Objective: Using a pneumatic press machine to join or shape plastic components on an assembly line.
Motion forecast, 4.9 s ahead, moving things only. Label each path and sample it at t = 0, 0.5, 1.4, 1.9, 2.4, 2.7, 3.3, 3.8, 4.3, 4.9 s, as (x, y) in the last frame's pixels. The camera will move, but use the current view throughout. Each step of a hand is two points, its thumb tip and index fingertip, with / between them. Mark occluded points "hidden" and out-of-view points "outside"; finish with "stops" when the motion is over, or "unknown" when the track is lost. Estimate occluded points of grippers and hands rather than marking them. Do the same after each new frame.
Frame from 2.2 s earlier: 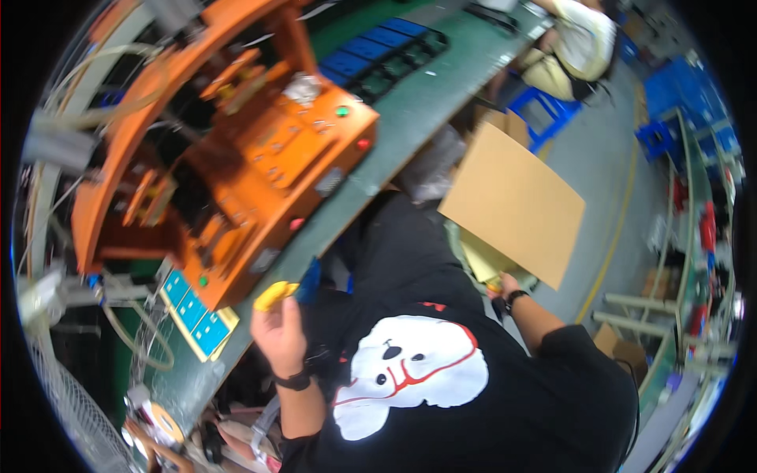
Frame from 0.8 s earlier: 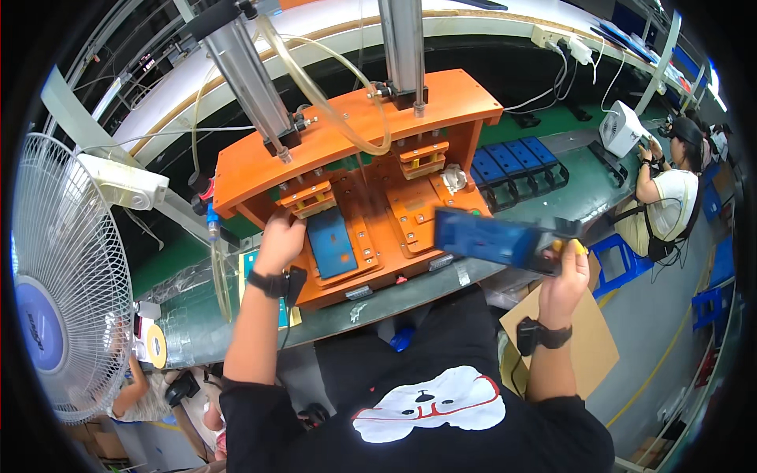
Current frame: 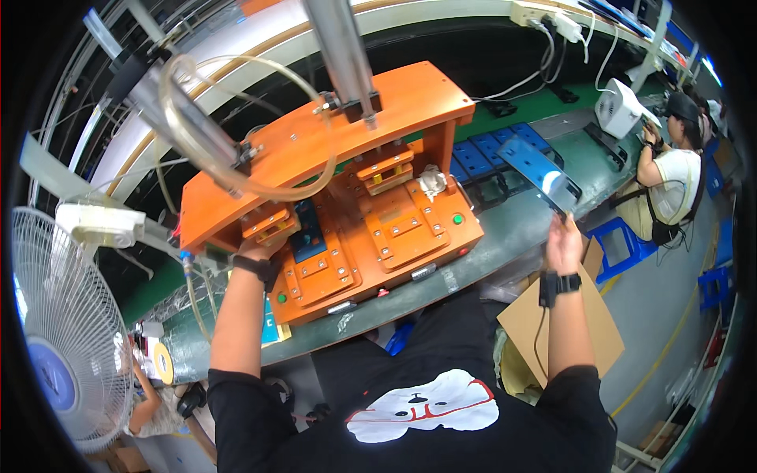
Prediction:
black plastic frame with blue panel: (541, 175) (483, 120) hidden hidden hidden hidden hidden hidden hidden hidden
black plastic frame: hidden hidden hidden (536, 177) (344, 290) (305, 261) (300, 250) (299, 264) stops
blue adhesive film: (260, 330) (260, 330) (260, 330) (260, 330) (260, 330) (260, 330) (261, 328) (241, 321) (212, 346) (311, 356)
left hand: (285, 218)/(278, 200) (285, 280)/(273, 258) (305, 300)/(286, 276) (300, 309)/(275, 275) (269, 331)/(260, 323) (289, 333)/(273, 322) (273, 328)/(265, 323) (224, 314)/(226, 314) (205, 348)/(201, 341) (307, 356)/(304, 340)
right hand: (571, 213)/(563, 211) (509, 129)/(505, 131) (486, 116)/(488, 118) (568, 178)/(561, 183) (402, 356)/(396, 340) (333, 290)/(332, 286) (324, 292)/(311, 257) (286, 343)/(275, 314) (297, 364)/(282, 345) (331, 300)/(319, 276)

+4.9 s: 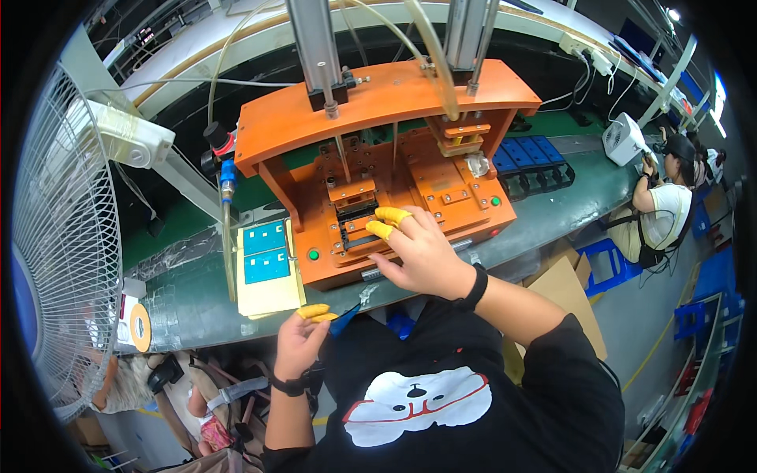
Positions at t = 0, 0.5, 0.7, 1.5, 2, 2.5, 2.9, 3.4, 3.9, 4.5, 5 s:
black plastic frame: (357, 221) (370, 209) (450, 244) (574, 193) (536, 127) hidden hidden hidden hidden hidden hidden
black plastic frame: hidden hidden hidden hidden hidden hidden hidden hidden hidden (563, 221) (357, 209)
blue adhesive film: (344, 319) (354, 282) (351, 245) (349, 187) (357, 194) (357, 194) (357, 194) (357, 194) (357, 194) (357, 194) hidden
left hand: (327, 325)/(323, 307) (322, 270)/(321, 254) (319, 223)/(318, 208) (311, 183)/(309, 173) (303, 210)/(300, 204) (295, 262)/(285, 246) (311, 264)/(291, 240) (326, 253)/(309, 230) (331, 248)/(312, 228) (272, 261)/(283, 243) (294, 275)/(276, 258)
right hand: (379, 258)/(375, 229) (398, 226)/(396, 217) (505, 250)/(500, 237) (596, 235)/(589, 227) (554, 140)/(547, 140) (509, 141)/(510, 129) (499, 117)/(503, 116) (463, 147)/(464, 139) (478, 119)/(480, 113) (644, 219)/(625, 205) (384, 252)/(369, 242)

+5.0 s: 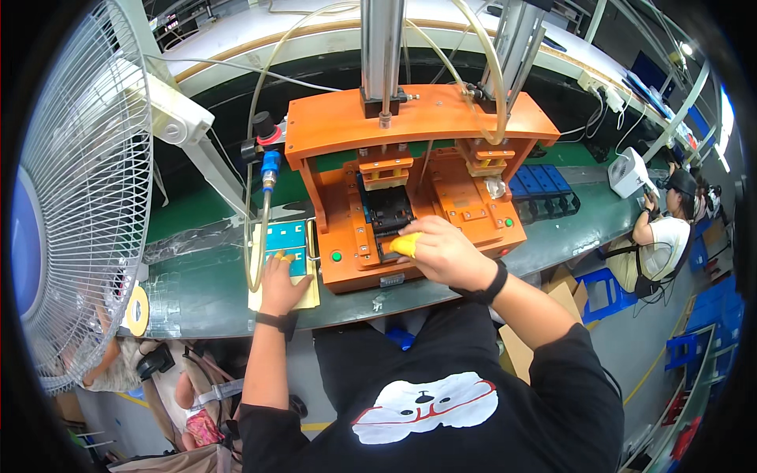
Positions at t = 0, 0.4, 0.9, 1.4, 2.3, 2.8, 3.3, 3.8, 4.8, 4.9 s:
black plastic frame: (388, 215) (379, 212) (386, 221) (386, 221) (386, 221) (412, 215) (558, 233) (540, 156) hidden hidden
blue adhesive film: (287, 263) (288, 261) (280, 260) (243, 256) (340, 348) (371, 271) (357, 204) (349, 209) (379, 209) (379, 209)
left hand: (306, 276)/(290, 258) (310, 273)/(294, 260) (271, 252)/(264, 248) (218, 253)/(217, 255) (311, 339)/(310, 325) (335, 255)/(335, 234) (329, 186)/(332, 173) (317, 196)/(318, 184) (319, 257)/(313, 235) (326, 252)/(317, 234)
right hand: (407, 258)/(395, 248) (391, 254)/(388, 220) (356, 319)/(342, 283) (310, 329)/(304, 303) (408, 266)/(409, 244) (438, 244)/(436, 235) (587, 274)/(582, 265) (561, 173)/(553, 171) (457, 152)/(454, 144) (482, 149)/(479, 141)

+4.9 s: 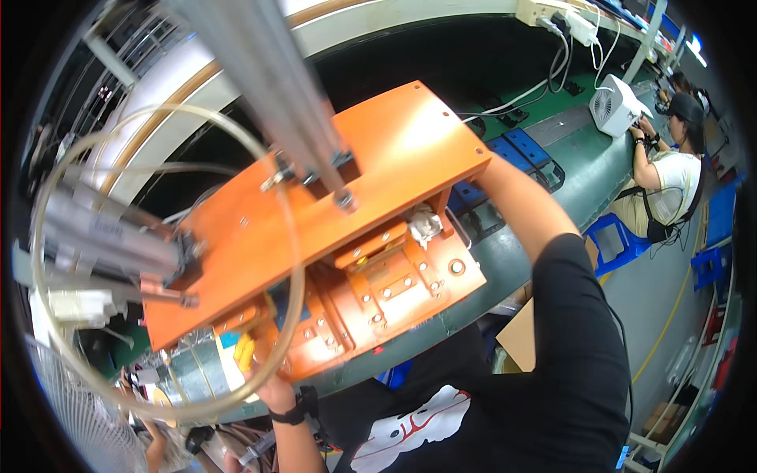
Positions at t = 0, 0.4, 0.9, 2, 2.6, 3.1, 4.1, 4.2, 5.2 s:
black plastic frame: hidden (531, 215) (296, 342) (293, 335) (293, 335) (293, 335) (292, 332) (299, 340) hidden
blue adhesive film: (230, 337) (230, 337) (230, 337) (237, 382) (287, 405) (337, 406) (310, 394) (301, 382) (283, 315)
yellow backing sheet: (248, 369) (248, 369) (248, 369) (252, 397) (324, 427) (516, 378) hidden hidden hidden
left hand: (261, 360)/(248, 343) (252, 370)/(245, 362) (282, 374)/(268, 364) (280, 424)/(274, 421) (301, 416)/(293, 409) (310, 416)/(306, 407) (271, 372)/(269, 356) (264, 362)/(261, 345) (251, 286)/(250, 278)
right hand: (415, 149)/(410, 137) (579, 233)/(565, 228) (342, 373)/(328, 369) (281, 406)/(280, 390) (330, 416)/(331, 410) (520, 389)/(520, 391) (337, 362)/(334, 353) (359, 364)/(356, 354) (409, 138)/(411, 136)

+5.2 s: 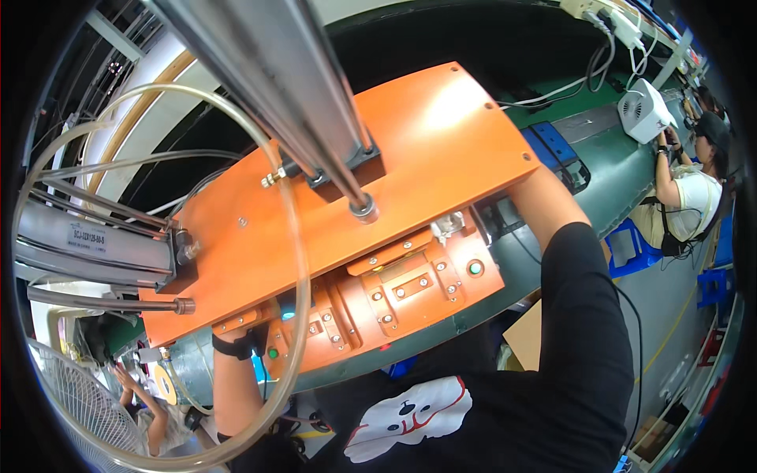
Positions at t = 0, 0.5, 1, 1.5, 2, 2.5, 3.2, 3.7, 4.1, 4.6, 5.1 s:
black plastic frame: hidden hidden (551, 256) (301, 333) (293, 324) (295, 322) (295, 322) (290, 327) (453, 361) (498, 109) hidden
blue adhesive film: (287, 304) (299, 298) (296, 292) hidden hidden hidden hidden hidden hidden hidden hidden
blue adhesive film: (253, 362) (253, 362) (253, 362) (253, 362) (256, 361) (230, 348) (292, 413) (296, 395) (301, 373) (282, 295) (291, 305)
left hand: (255, 271)/(255, 261) (260, 268)/(259, 259) (266, 334)/(264, 321) (283, 366)/(265, 354) (265, 360)/(262, 355) (209, 342)/(213, 342) (272, 407)/(265, 393) (269, 401)/(260, 383) (251, 329)/(251, 308) (239, 284)/(234, 268) (238, 280)/(231, 266)
right hand: (432, 120)/(433, 118) (438, 117)/(434, 111) (595, 283)/(588, 264) (353, 358)/(335, 354) (319, 362)/(298, 322) (289, 393)/(275, 362) (325, 381)/(307, 367) (319, 361)/(317, 356) (515, 332)/(520, 317) (531, 122)/(523, 124) (413, 157)/(405, 148)

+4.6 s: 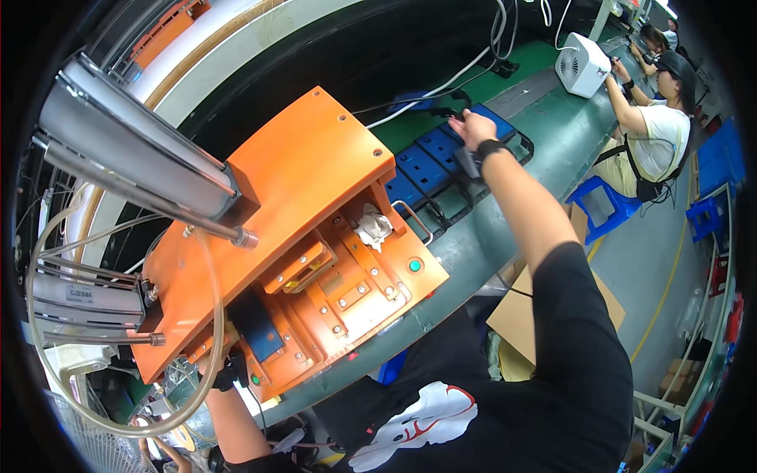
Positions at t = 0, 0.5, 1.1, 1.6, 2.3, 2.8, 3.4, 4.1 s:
black plastic frame: hidden hidden hidden (480, 315) (259, 353) (256, 340) (256, 334) (259, 351)
blue adhesive film: (237, 376) (237, 376) (237, 376) (237, 376) (237, 376) (232, 375) (252, 387) (246, 377)
left hand: (221, 323)/(213, 310) (218, 320)/(210, 308) (231, 304)/(224, 295) (252, 390)/(249, 384) (274, 390)/(265, 386) (240, 392)/(233, 388) (286, 395)/(263, 388) (258, 379)/(255, 379)
right hand: (462, 108)/(456, 112) (351, 173)/(344, 166) (436, 137)/(433, 127) (575, 318)/(554, 289) (304, 366)/(289, 362) (296, 372)/(271, 339) (298, 372)/(289, 342) (281, 409)/(259, 383)

